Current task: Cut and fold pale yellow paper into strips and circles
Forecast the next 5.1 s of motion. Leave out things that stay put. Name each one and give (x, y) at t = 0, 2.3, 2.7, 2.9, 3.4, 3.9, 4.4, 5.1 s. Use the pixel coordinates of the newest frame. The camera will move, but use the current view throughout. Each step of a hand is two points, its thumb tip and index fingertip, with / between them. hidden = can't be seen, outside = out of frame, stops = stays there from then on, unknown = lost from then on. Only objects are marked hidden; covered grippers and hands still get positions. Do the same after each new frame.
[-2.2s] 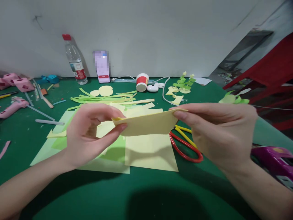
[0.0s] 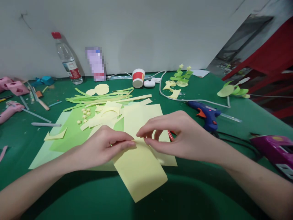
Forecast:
folded pale yellow paper sheet: (140, 169) (138, 177) (139, 178) (140, 183) (141, 186) (141, 186) (137, 176) (143, 155)
left hand: (134, 144)/(133, 153) (138, 150)/(125, 164) (139, 148)/(126, 164) (138, 150)/(122, 164) (138, 153)/(121, 166) (139, 151)/(129, 167) (135, 138)/(128, 156) (128, 136)/(130, 146)

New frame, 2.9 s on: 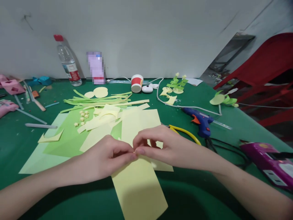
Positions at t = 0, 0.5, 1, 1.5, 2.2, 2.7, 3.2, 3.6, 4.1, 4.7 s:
folded pale yellow paper sheet: (139, 188) (141, 192) (140, 192) (136, 181) (142, 160) (136, 141) (141, 149) (150, 143) (175, 215) (144, 145)
left hand: (138, 155)/(121, 168) (138, 158)/(121, 171) (138, 156)/(129, 172) (135, 143)/(128, 161) (127, 140)/(129, 151) (129, 137)/(138, 136) (127, 137)/(128, 139) (117, 119)/(118, 121) (172, 211)/(181, 216) (137, 133)/(137, 139)
right hand: (134, 148)/(136, 153) (134, 153)/(144, 162) (136, 154)/(145, 165) (135, 148)/(143, 157) (148, 133)/(152, 141) (139, 138)/(139, 144) (145, 139)/(146, 148) (152, 130)/(156, 138) (132, 128)/(126, 152) (148, 116)/(143, 127)

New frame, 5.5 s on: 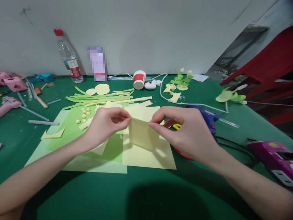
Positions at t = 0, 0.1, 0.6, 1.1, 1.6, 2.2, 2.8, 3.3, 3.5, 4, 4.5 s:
folded pale yellow paper sheet: (145, 134) (151, 131) (145, 134) (149, 130) (142, 136) (144, 142) (159, 135) (154, 135) (155, 136) (149, 140) (143, 130)
left hand: (131, 120)/(131, 122) (125, 112)/(125, 113) (138, 131)/(142, 132) (124, 110)/(125, 113) (140, 133)/(143, 134) (141, 129)/(143, 132) (141, 128)/(144, 123) (139, 135)/(144, 137) (140, 138)/(146, 138) (134, 127)/(138, 127) (125, 110)/(126, 112)
right hand: (153, 125)/(155, 131) (162, 119)/(164, 126) (148, 130)/(145, 134) (157, 121)/(157, 126) (145, 129)/(145, 133) (164, 122)/(167, 128) (157, 124)/(154, 133) (155, 132)/(153, 141) (151, 134)/(152, 141) (157, 126)/(160, 131) (161, 112)/(157, 116)

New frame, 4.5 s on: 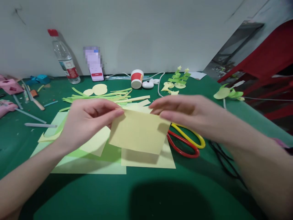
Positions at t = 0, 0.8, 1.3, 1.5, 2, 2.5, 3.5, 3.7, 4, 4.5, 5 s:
folded pale yellow paper sheet: (139, 131) (128, 136) (139, 145) (138, 143) (138, 143) (141, 131) (150, 143) (150, 147) (150, 147) (148, 150) (150, 160)
pale yellow paper circle: (100, 90) (100, 90) (100, 90) (100, 90) (100, 90) (95, 82) (148, 139) (149, 143) (150, 144) (150, 145) (150, 150)
left hand: (121, 111)/(122, 113) (115, 115)/(115, 125) (99, 107)/(101, 110) unknown
right hand: (157, 112)/(154, 116) (139, 128)/(146, 135) (146, 139)/(154, 151) (149, 134)/(157, 149) (146, 136)/(143, 141) (150, 137)/(153, 140) (147, 140)/(140, 137) (149, 142)/(142, 143) (150, 144)/(141, 144) (152, 145)/(141, 143) (150, 150)/(147, 156)

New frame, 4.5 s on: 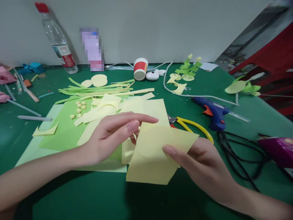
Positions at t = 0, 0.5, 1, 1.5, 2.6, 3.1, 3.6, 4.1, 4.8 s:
folded pale yellow paper sheet: (157, 155) (157, 166) (163, 175) (166, 176) (167, 178) (166, 177) (149, 183) (130, 202) (143, 119)
pale yellow paper circle: (155, 144) (154, 150) (157, 158) (156, 156) (155, 158) (154, 159) (149, 159) (140, 180) (161, 119)
left hand: (139, 125)/(159, 123) (148, 150)/(171, 136) (148, 167)/(175, 142) (149, 168)/(183, 141) (150, 160)/(176, 145) (157, 163)/(145, 164) (152, 162)/(129, 162) (141, 184)/(120, 167) unknown
right hand: (161, 147)/(147, 144) (158, 154)/(154, 161) (163, 155)/(171, 174) (164, 156)/(172, 171) (163, 154)/(176, 171) (161, 153)/(177, 171) (153, 155)/(156, 161) (149, 182)/(168, 174) (182, 119)/(197, 131)

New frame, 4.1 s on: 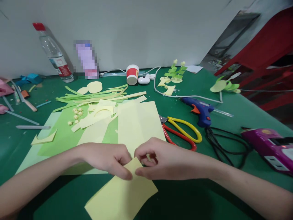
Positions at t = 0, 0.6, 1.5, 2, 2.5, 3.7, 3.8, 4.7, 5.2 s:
folded pale yellow paper sheet: (123, 194) (126, 121) (128, 135) (128, 128) (131, 123) (128, 120) (129, 122) (131, 125) (125, 117)
pale yellow paper circle: (134, 177) (148, 121) (144, 149) (141, 145) (139, 139) (133, 130) (132, 128) (133, 131) (126, 122)
right hand: (139, 177)/(155, 168) (154, 119)/(166, 127) (141, 138)/(153, 148) (140, 134)/(153, 142) (138, 129)/(144, 136) (130, 131)/(125, 120) (131, 127)/(127, 119) (132, 128)/(127, 112) (157, 111)/(150, 110)

